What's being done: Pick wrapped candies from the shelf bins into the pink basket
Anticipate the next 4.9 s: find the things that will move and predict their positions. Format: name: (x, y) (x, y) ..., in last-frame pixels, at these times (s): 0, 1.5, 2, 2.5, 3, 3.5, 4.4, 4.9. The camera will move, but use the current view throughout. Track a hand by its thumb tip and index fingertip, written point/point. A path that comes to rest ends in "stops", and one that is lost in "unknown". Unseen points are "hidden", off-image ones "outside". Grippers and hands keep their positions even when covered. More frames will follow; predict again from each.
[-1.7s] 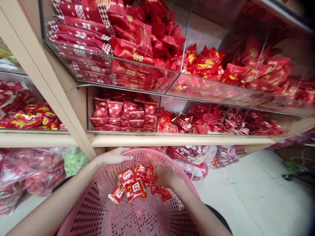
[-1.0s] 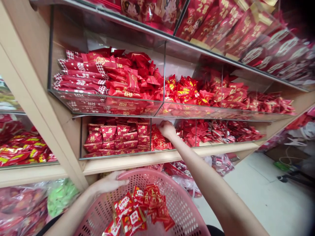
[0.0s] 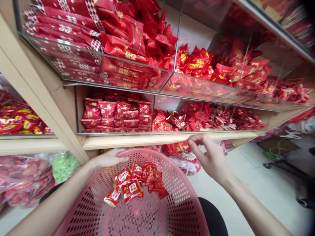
pink plastic basket: (135, 202) (136, 201) (135, 203) (134, 201) (135, 201) (134, 203) (135, 198) (136, 189)
red candy with gold lettering: (181, 146) (158, 168) (157, 171) (158, 174) (159, 178) (159, 182) hidden hidden
right hand: (190, 144)/(189, 144) (162, 161)/(158, 162) (164, 179)/(160, 167) (161, 180)/(162, 168) (164, 176)/(163, 166) (161, 184)/(160, 173) (162, 174)/(164, 172) (161, 116)/(161, 117)

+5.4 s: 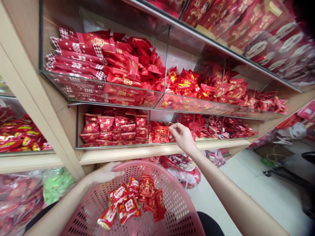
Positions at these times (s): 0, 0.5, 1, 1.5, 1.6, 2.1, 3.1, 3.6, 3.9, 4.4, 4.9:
pink plastic basket: (134, 210) (132, 220) (131, 221) (132, 213) (133, 208) (135, 203) (134, 214) (134, 217) (134, 219) stops
red candy with gold lettering: (163, 130) (161, 182) (157, 190) (158, 192) (158, 192) (158, 192) (158, 192) hidden hidden hidden hidden
red candy with gold lettering: hidden hidden hidden hidden hidden hidden (165, 154) (158, 186) (156, 185) (154, 184) hidden
right hand: (168, 128)/(169, 131) (172, 181)/(172, 186) (164, 197)/(166, 199) (167, 193)/(170, 193) (169, 175)/(170, 172) (149, 119)/(146, 115) (173, 151)/(172, 152) (161, 177)/(160, 182) (159, 174)/(157, 179) (158, 174)/(152, 172) unknown

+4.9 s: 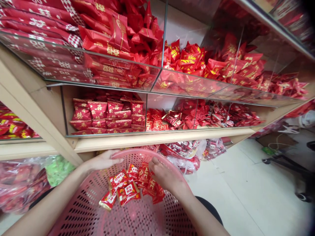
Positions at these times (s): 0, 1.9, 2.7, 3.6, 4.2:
red candy with gold lettering: hidden hidden (155, 124) (171, 151) (155, 180)

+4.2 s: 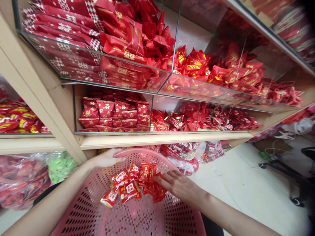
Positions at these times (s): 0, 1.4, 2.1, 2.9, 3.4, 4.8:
pink plastic basket: (132, 202) (131, 203) (132, 202) (132, 200) (133, 203) (126, 208)
red candy with gold lettering: hidden hidden hidden hidden (160, 125) (153, 191)
red candy with gold lettering: hidden hidden hidden (152, 219) (152, 219) (147, 234)
right hand: (169, 184)/(156, 178) (165, 183)/(163, 184) (161, 193)/(163, 182) (148, 130)/(154, 119) (156, 122)/(159, 121) (146, 226)/(142, 223)

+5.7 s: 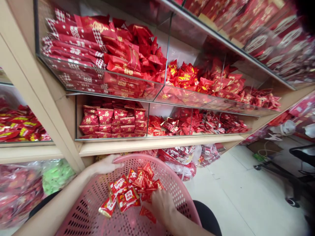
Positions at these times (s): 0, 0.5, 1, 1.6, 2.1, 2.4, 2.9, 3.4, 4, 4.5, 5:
pink plastic basket: (131, 206) (129, 214) (130, 207) (134, 196) (132, 202) (131, 209) (129, 213) (129, 211) (129, 212) (131, 200) (136, 184)
red candy with gold lettering: hidden hidden hidden (158, 131) (159, 130) (172, 142) (152, 197) stops
right hand: (145, 203)/(153, 202) (152, 213)/(159, 210) (151, 210)/(149, 206) (163, 133)/(162, 130) (164, 134)/(163, 130) (171, 150)/(171, 145) (157, 203)/(156, 196) (151, 174)/(154, 172) (151, 173)/(154, 172) (158, 138)/(162, 142) (154, 110)/(156, 113)

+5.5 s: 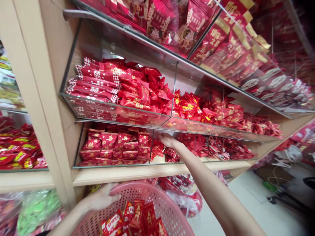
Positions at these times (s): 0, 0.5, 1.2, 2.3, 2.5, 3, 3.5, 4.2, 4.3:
pink plastic basket: (133, 223) (137, 217) (136, 212) outside outside outside stops
red candy with gold lettering: hidden hidden hidden (157, 187) (149, 192) (139, 202) (141, 207) (138, 207) (139, 210)
left hand: (123, 197)/(126, 189) (124, 196)/(125, 188) (123, 196)/(124, 189) (128, 195)/(130, 186) (131, 199)/(136, 189) (135, 210)/(130, 215) (132, 212)/(127, 214) stops
right hand: (157, 133)/(157, 139) (163, 143)/(159, 139) (163, 146)/(158, 139) (163, 196)/(163, 187) (150, 203)/(152, 191) (142, 217)/(144, 201) (148, 224)/(143, 227) (152, 206)/(148, 201) (149, 207)/(147, 191)

